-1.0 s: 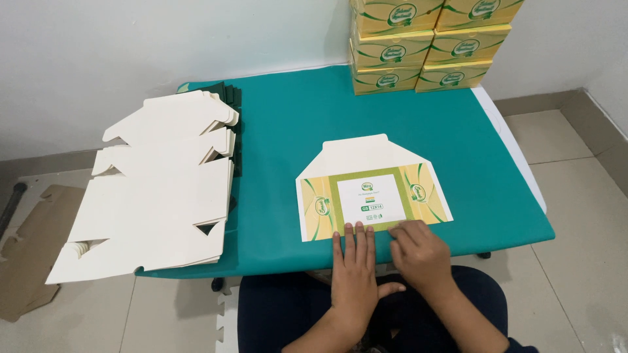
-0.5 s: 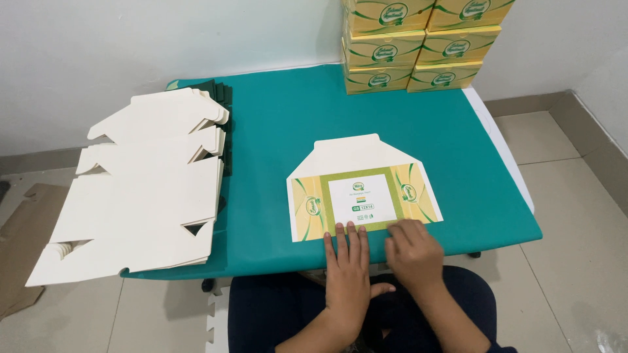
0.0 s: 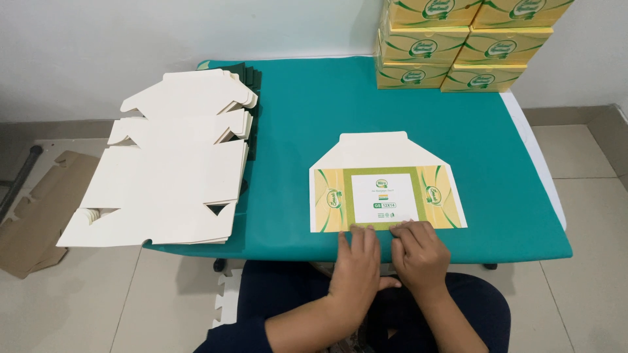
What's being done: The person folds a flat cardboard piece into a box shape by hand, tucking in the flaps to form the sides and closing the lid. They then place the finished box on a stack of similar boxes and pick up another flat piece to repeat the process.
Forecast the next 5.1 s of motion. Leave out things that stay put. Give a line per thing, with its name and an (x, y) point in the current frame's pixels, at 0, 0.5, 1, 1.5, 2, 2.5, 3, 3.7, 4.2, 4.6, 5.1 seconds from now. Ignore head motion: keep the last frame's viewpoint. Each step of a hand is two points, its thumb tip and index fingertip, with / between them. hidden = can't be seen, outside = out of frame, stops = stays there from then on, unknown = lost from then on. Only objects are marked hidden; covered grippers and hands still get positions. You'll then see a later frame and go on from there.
yellow and green printed cardboard box blank: (384, 191) (383, 190) (384, 190) (383, 190) (395, 210) (414, 202) (408, 199) (397, 193) stops
left hand: (398, 284)/(369, 226) (361, 289)/(329, 229) (343, 257)/(333, 230) (361, 275)/(332, 230) (340, 242)/(302, 188) (360, 229)/(347, 195) (343, 214)/(311, 180) (390, 282)/(384, 239) (398, 285)/(384, 239) (384, 286)/(377, 241) (354, 266)/(349, 244)
right hand: (404, 229)/(391, 232) (437, 223)/(426, 226) (350, 236)/(349, 228) (466, 220)/(461, 228) (418, 195)/(414, 185) (451, 177)/(454, 146) (391, 253)/(394, 229) (399, 247)/(393, 241) (450, 244)/(439, 241) (397, 244)/(388, 239) (365, 255)/(362, 245)

